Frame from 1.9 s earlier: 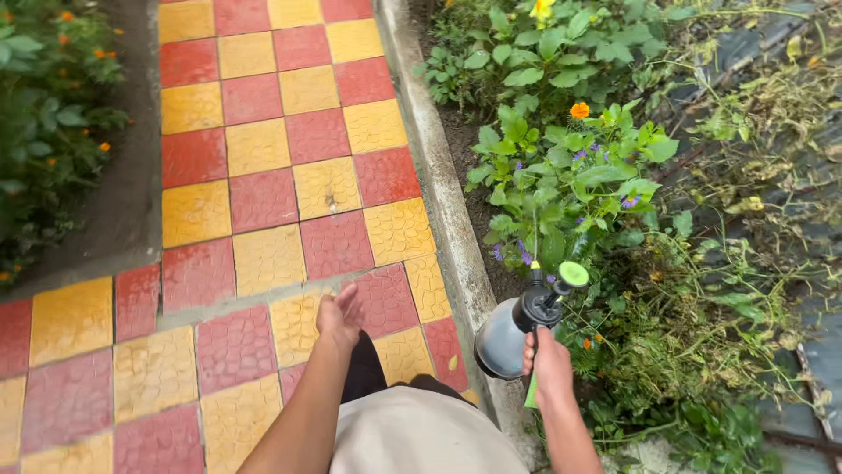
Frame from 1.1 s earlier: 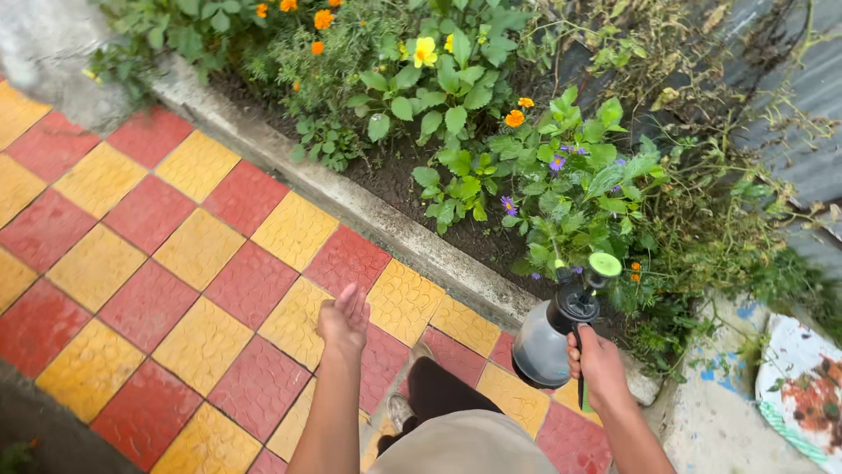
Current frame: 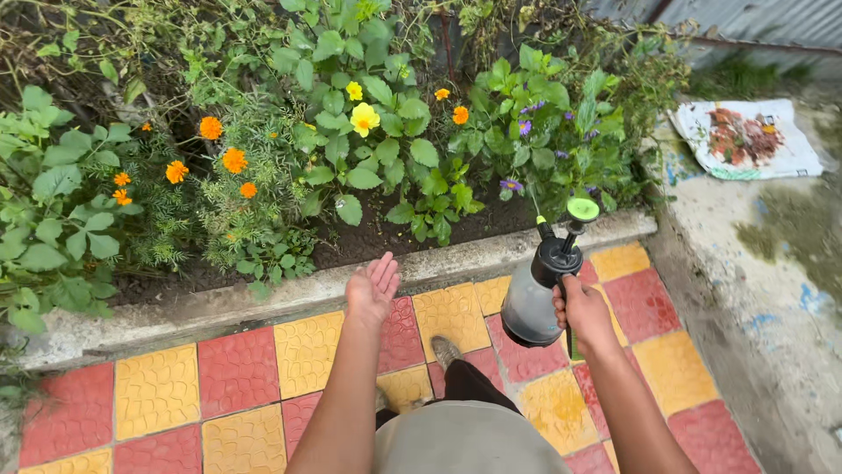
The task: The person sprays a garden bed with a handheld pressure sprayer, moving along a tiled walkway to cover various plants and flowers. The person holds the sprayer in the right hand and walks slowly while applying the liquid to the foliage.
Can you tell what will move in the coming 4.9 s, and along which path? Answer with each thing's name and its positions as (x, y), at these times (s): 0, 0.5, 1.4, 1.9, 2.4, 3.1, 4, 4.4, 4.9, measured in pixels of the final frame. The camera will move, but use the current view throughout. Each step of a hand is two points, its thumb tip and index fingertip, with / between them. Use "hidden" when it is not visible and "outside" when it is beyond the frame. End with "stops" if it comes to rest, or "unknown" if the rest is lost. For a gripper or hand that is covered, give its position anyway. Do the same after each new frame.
handheld pressure sprayer with green pump knob: (542, 290) (515, 329) (535, 299) (534, 297) (533, 298) (529, 304) (525, 238) (526, 230) (520, 239)
left hand: (359, 271)/(376, 262) (354, 289)/(374, 278) (406, 229)/(415, 232) (411, 228)/(424, 222) (419, 214)/(423, 207) (415, 217)/(419, 206) (395, 209)/(400, 199) (390, 204)/(397, 194) (386, 207)/(394, 199)
right hand: (563, 279)/(556, 295) (536, 315)/(527, 335) (546, 297)/(535, 312) (549, 290)/(537, 303) (552, 294)/(538, 307) (546, 294)/(534, 305) (543, 233)/(532, 247) (541, 223)/(534, 242) (533, 229)/(526, 247)

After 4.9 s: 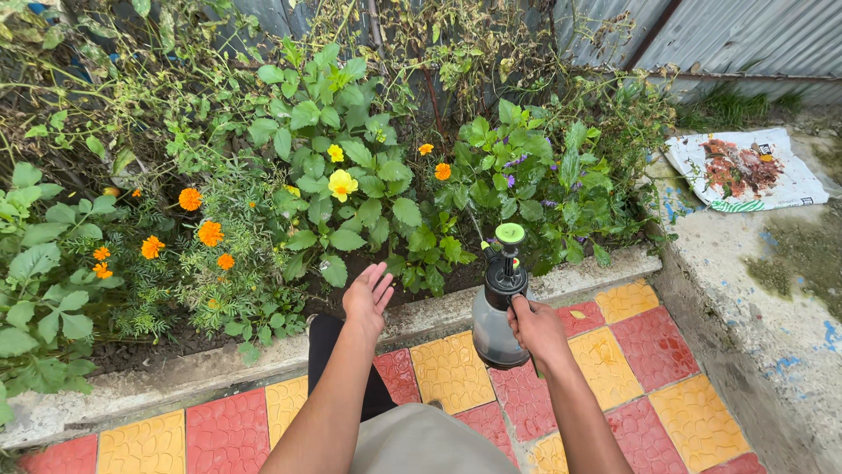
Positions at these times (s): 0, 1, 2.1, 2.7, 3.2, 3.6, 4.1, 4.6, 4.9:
handheld pressure sprayer with green pump knob: (501, 312) (501, 309) (534, 284) (554, 300) (537, 325) (532, 332) (540, 338) (537, 358) (528, 364)
left hand: (363, 277)/(374, 266) (352, 284)/(349, 272) (361, 203)/(368, 194) (398, 230)/(394, 234) (407, 234)/(413, 237) (357, 271)/(382, 256) (354, 287)/(375, 277) (343, 298)/(364, 282) (346, 300)/(367, 285)
right hand: (514, 301)/(508, 320) (522, 299)/(509, 315) (562, 278)/(547, 295) (584, 295)/(569, 310) (566, 319)/(553, 336) (561, 326)/(548, 344) (564, 335)/(551, 350) (561, 347)/(548, 366) (548, 357)/(538, 375)

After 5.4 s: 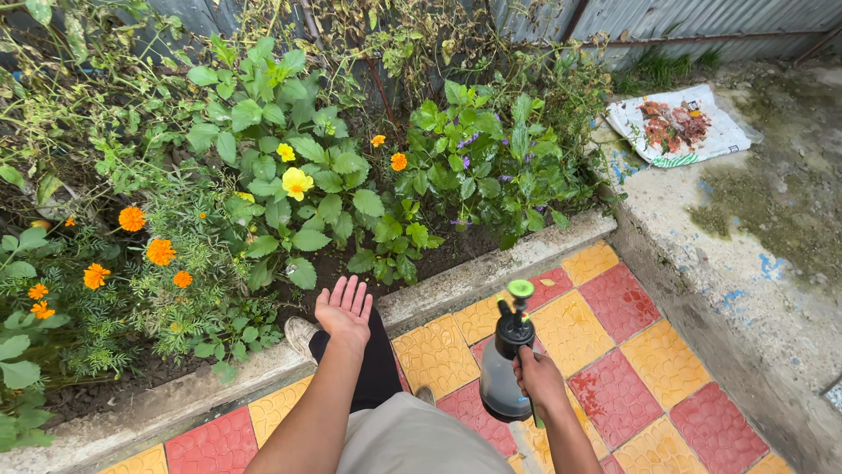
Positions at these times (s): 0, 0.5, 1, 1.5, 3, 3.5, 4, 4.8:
handheld pressure sprayer with green pump knob: (508, 365) (529, 377) (507, 398) (500, 465) outside (606, 467) outside outside
left hand: (326, 292)/(345, 278) (333, 306)/(351, 292) (338, 331)/(354, 321) (441, 413)/(446, 413) (613, 433)/(589, 452) (637, 402)/(606, 421) (688, 412)/(639, 427) (681, 448)/(625, 455)
right hand: (522, 350)/(516, 369) (545, 366)/(534, 381) (522, 386)/(520, 406) (517, 449)/(515, 473) (568, 472)/outside (591, 453)/(619, 467) (579, 447)/(605, 462) (564, 467)/outside

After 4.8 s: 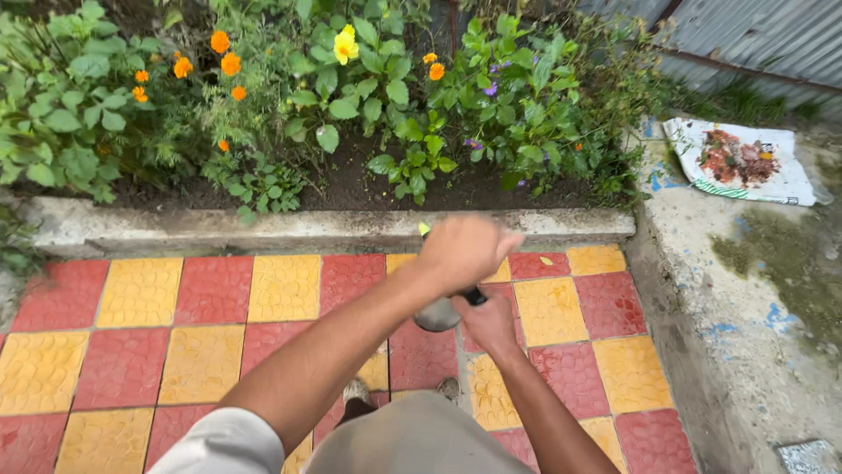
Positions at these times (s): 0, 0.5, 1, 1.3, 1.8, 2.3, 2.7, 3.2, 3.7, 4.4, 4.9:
handheld pressure sprayer with green pump knob: (445, 298) (449, 306) (462, 301) (458, 304) (456, 284) (452, 265) (453, 292) (502, 298) (503, 292) (507, 261) (501, 263)
left hand: (520, 241)/(486, 254) (522, 197)/(494, 229) (511, 253)/(487, 268) (524, 222)/(493, 243) (503, 227)/(474, 243) (536, 163)/(499, 203) (511, 216)/(502, 219) (340, 210)/(368, 209) (334, 203)/(354, 197) (325, 224)/(340, 212) (322, 225)/(327, 209)
right hand: (455, 299)/(471, 318) (456, 314)/(472, 331) (465, 303)/(479, 320) (463, 303)/(481, 322) (453, 280)/(475, 300) (464, 274)/(476, 291) (466, 284)/(477, 306) (523, 282)/(519, 299) (531, 271)/(522, 286) (541, 240)/(535, 254) (517, 246)/(517, 263)

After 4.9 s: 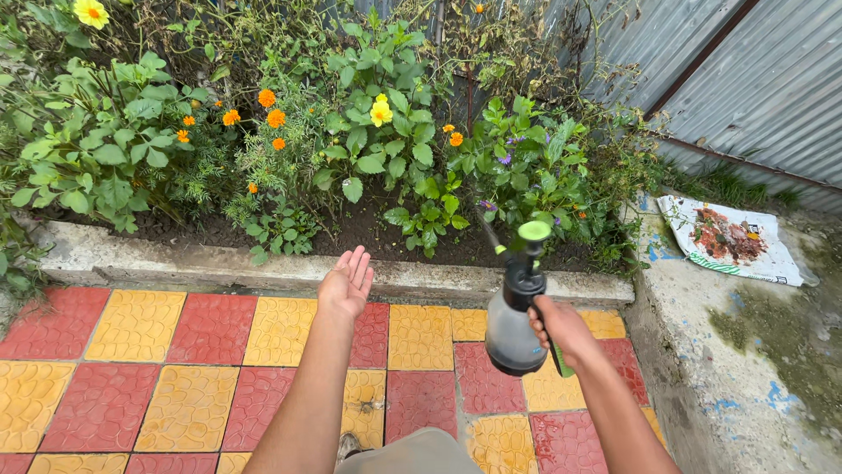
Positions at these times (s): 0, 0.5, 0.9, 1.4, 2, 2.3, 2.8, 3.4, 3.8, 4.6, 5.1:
handheld pressure sprayer with green pump knob: (518, 316) (509, 348) (517, 372) (542, 390) (518, 349) (497, 301) (469, 258) (489, 222) (493, 217) (479, 221) (471, 220)
left hand: (344, 267)/(350, 252) (370, 318)/(357, 294) (373, 348)/(359, 315) (392, 359)/(384, 335) (378, 318)/(372, 303) (367, 273)/(368, 261) (350, 248)/(354, 238) (357, 238)/(355, 233) (375, 226)/(364, 229) (358, 236)/(345, 236) (351, 240)/(339, 241)
right hand: (534, 300)/(534, 317) (530, 324)/(525, 342) (534, 349)/(529, 368) (544, 366)/(543, 386) (527, 336)/(525, 351) (503, 297)/(503, 310) (478, 251)/(481, 265) (493, 213)/(496, 231) (496, 212)/(502, 225) (481, 210)/(485, 224) (472, 205)/(474, 220)

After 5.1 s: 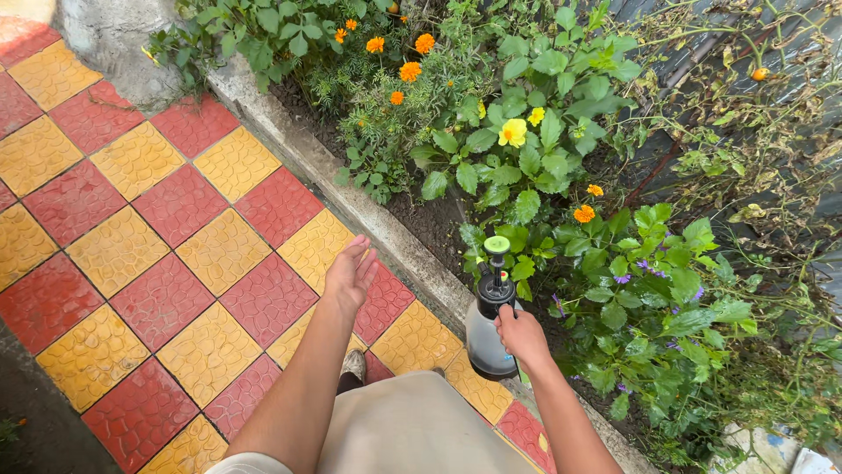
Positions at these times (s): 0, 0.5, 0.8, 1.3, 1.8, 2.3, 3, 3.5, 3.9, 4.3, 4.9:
handheld pressure sprayer with green pump knob: (492, 325) (488, 317) (483, 320) (480, 322) (481, 307) (475, 303) (495, 290) (492, 283) (482, 274) (470, 262) (464, 213)
left hand: (365, 247)/(362, 236) (363, 246)/(360, 235) (359, 241)/(357, 231) (360, 242)/(359, 231) (360, 238)/(358, 227) (331, 240)/(355, 220) (325, 224)/(365, 210) (321, 217)/(361, 204) (306, 209)/(346, 199) (300, 199)/(338, 192) (342, 138)/(374, 141)
right hand: (506, 311)/(495, 328) (502, 301)/(492, 318) (498, 304)/(488, 321) (493, 305)/(486, 322) (497, 293)/(486, 310) (491, 283)/(482, 301) (519, 266)/(503, 284) (516, 257)/(501, 275) (507, 248)/(492, 265) (497, 236)/(482, 252) (486, 191)/(471, 203)

